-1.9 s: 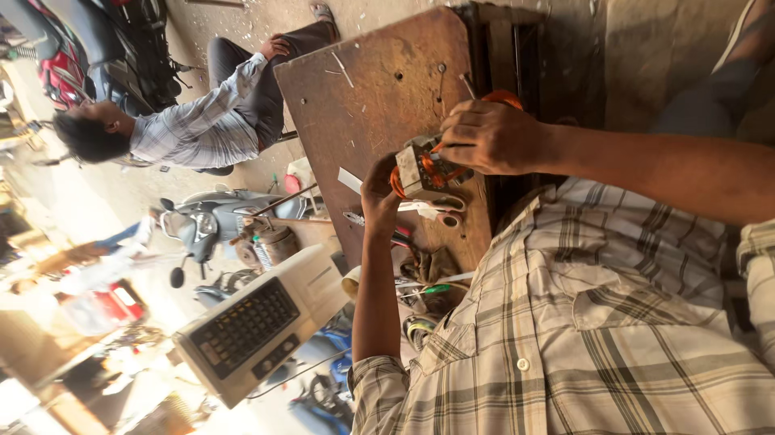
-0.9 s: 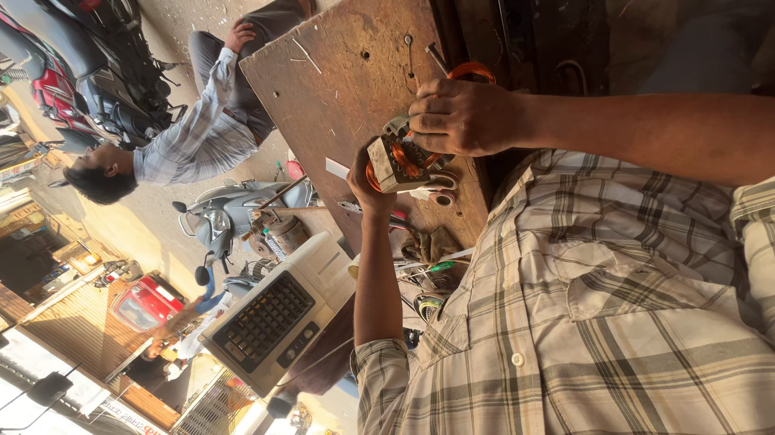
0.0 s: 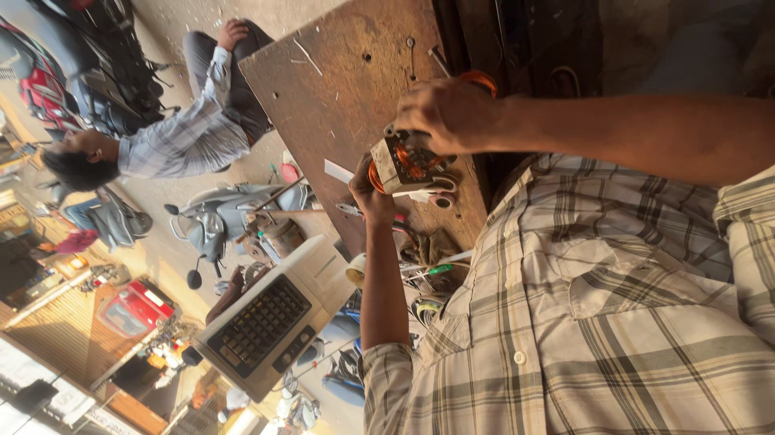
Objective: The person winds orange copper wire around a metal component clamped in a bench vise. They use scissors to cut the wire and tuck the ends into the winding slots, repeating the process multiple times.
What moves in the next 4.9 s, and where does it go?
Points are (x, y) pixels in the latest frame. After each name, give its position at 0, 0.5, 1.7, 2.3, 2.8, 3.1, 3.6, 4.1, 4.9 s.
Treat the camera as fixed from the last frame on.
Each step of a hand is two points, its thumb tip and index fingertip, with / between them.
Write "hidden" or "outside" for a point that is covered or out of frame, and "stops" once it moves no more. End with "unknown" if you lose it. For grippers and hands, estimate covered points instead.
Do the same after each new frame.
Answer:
orange copper wire coil: (477, 81) (449, 118) stops
scissors with reddish handles: (436, 197) (436, 197) (402, 206) (401, 213) (421, 218) (434, 238) (409, 247) (411, 243) (406, 251)
left hand: (390, 165)/(385, 150) (417, 194)/(405, 175) (410, 238)/(400, 239) (412, 221)/(404, 226) (418, 214)/(410, 223) (410, 216)/(406, 219) (376, 258)/(372, 245) (371, 264)/(365, 250) (373, 253)/(368, 243)
right hand: (411, 145)/(397, 126) (438, 171)/(429, 159) (432, 222)/(402, 212) (422, 223)/(396, 208) (437, 235)/(420, 215) (449, 263)/(434, 243) (442, 279)/(394, 241) (436, 254)/(390, 237) (448, 274)/(393, 240)

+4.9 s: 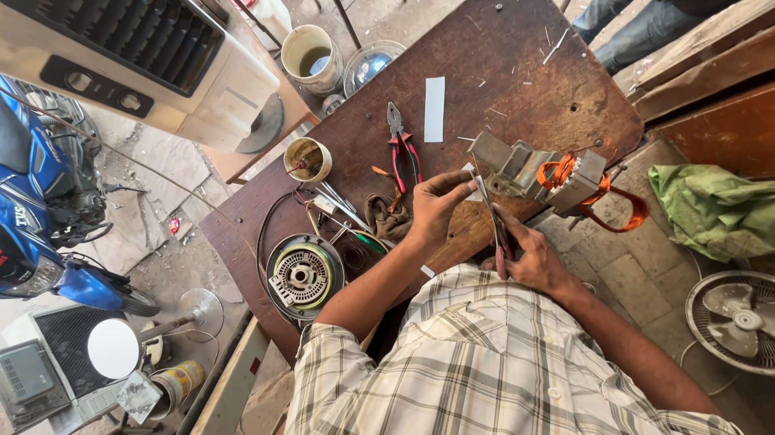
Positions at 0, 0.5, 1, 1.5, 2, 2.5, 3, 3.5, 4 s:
orange copper wire coil: (618, 208) (618, 208) (618, 208) (618, 208) (618, 208) (618, 208) (618, 208) (618, 208) (557, 200)
scissors with reddish handles: (494, 220) (483, 178) (500, 199) stops
small white insulation paper piece: (470, 176) hidden hidden hidden (582, 227) (557, 233) hidden hidden hidden
left hand: (473, 186)/(473, 176) (464, 188)/(464, 178) (502, 191)/(507, 183) (540, 218)/(552, 208) (541, 233)/(525, 172) (536, 233)/(534, 198) (533, 225)/(524, 186) (501, 176)/(508, 162) (468, 162)/(473, 152)
right hand: (483, 268)/(498, 201) (492, 210)/(497, 181) (520, 202)/(528, 185) (555, 230)/(565, 215) (586, 239)/(598, 232) (559, 245)/(565, 235) (544, 254)/(549, 237) (523, 234)/(540, 214) (512, 233)/(517, 218)

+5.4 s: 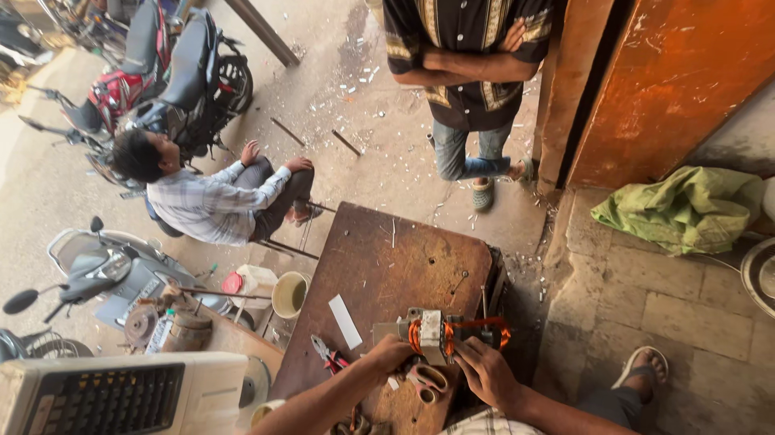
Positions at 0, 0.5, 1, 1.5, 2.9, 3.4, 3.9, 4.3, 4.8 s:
orange copper wire coil: (482, 330) (482, 331) (478, 342) (487, 361) (485, 334) (483, 336) (479, 339) (483, 344) (500, 325)
left hand: (421, 346)/(421, 359) (455, 361)/(429, 344) (446, 360)/(434, 339) (500, 394)/(488, 371) (478, 334)/(485, 333) (471, 322)/(477, 343) (471, 325)/(477, 345) (500, 402)/(495, 380) (482, 408)/(484, 404)
right hand: (458, 359)/(449, 334) (477, 362)/(478, 342) (491, 380)/(491, 360) (527, 412)/(503, 360) (488, 327)/(502, 317) (485, 322)/(501, 314) (484, 327)/(495, 314) (480, 346)/(478, 336) (518, 372)/(514, 329)

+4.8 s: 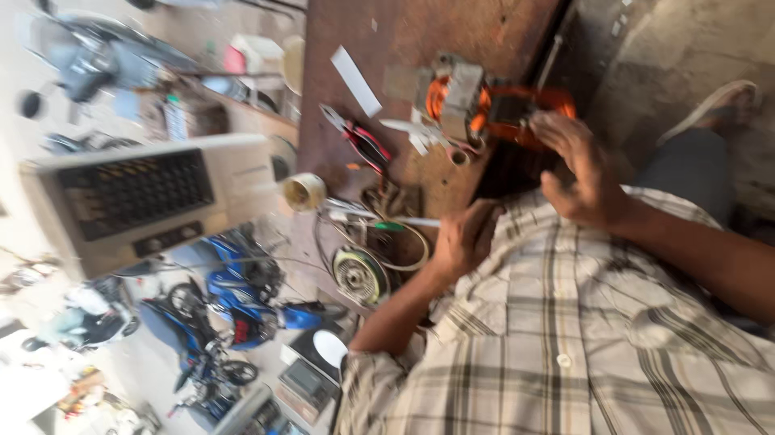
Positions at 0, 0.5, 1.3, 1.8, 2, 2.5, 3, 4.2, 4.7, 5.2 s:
orange copper wire coil: (533, 115) (532, 117) (551, 110) (543, 121) (543, 117) (545, 115) (546, 114) (527, 126) (506, 132) (522, 110)
left hand: (498, 215)/(501, 209) (431, 203)/(442, 204) (543, 236)/(548, 228) (536, 179)/(527, 132) (540, 185)/(538, 128) (544, 194)/(543, 134) (530, 173)/(530, 134) (559, 220)/(552, 186) (509, 248)/(513, 245) (416, 125)/(413, 115)
right hand: (548, 170)/(553, 117) (543, 171)/(541, 118) (550, 173)/(548, 170) (566, 163)/(573, 147) (557, 160)/(564, 145) (558, 159)/(563, 146) (549, 158)/(554, 137) (583, 180)/(553, 156) (540, 207)/(524, 170) (512, 138)/(508, 110)

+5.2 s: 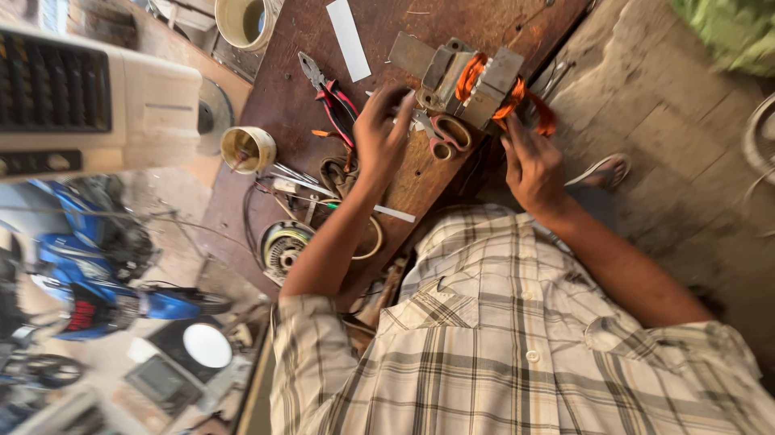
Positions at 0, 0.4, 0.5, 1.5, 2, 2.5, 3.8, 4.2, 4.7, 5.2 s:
orange copper wire coil: (528, 111) (515, 116) (504, 113) (540, 117) (489, 107) (496, 137) (526, 95) (529, 97) (529, 84) (540, 102)
left hand: (418, 100)/(413, 91) (455, 93)/(462, 56) (453, 80)/(457, 57) (410, 205)/(428, 180) (503, 163)/(512, 158) (508, 171)/(518, 155) (510, 95)/(525, 82) (533, 79)/(519, 87) (525, 66)/(523, 79) (533, 106)/(532, 122)
right hand: (507, 138)/(513, 109) (497, 159)/(500, 151) (499, 157)/(507, 137) (526, 165)/(543, 129) (516, 149)/(490, 141) (514, 136)/(483, 135) (539, 94)/(558, 68) (535, 100)/(556, 70) (478, 136)/(511, 88) (506, 138)/(561, 112)

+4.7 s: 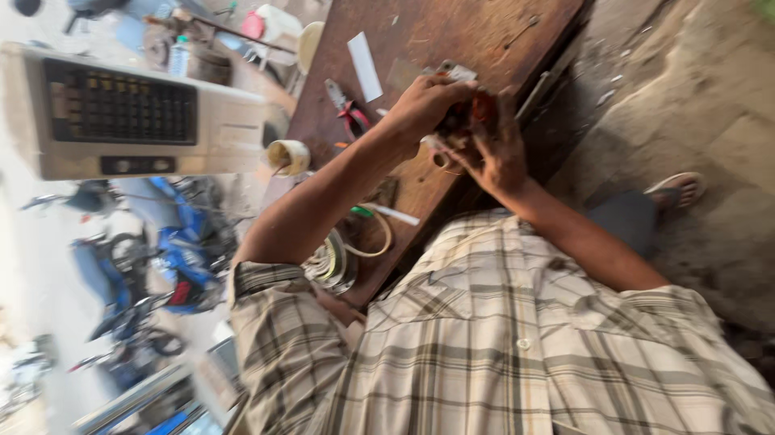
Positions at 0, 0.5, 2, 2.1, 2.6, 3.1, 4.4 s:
orange copper wire coil: (481, 111) (480, 124) (468, 138) (470, 137) (479, 147) (481, 146) (476, 120)
left hand: (469, 96)/(475, 107) (478, 128)/(481, 142) (436, 117)/(439, 124) (426, 114)/(424, 124) (446, 107)/(457, 96) (461, 113)/(481, 90) (457, 111)/(463, 86)
right hand: (447, 154)/(467, 115) (457, 154)/(491, 131) (470, 150)/(474, 136) (469, 151)/(473, 133) (469, 154)/(481, 138) (489, 149)/(491, 130) (505, 117)/(511, 114)

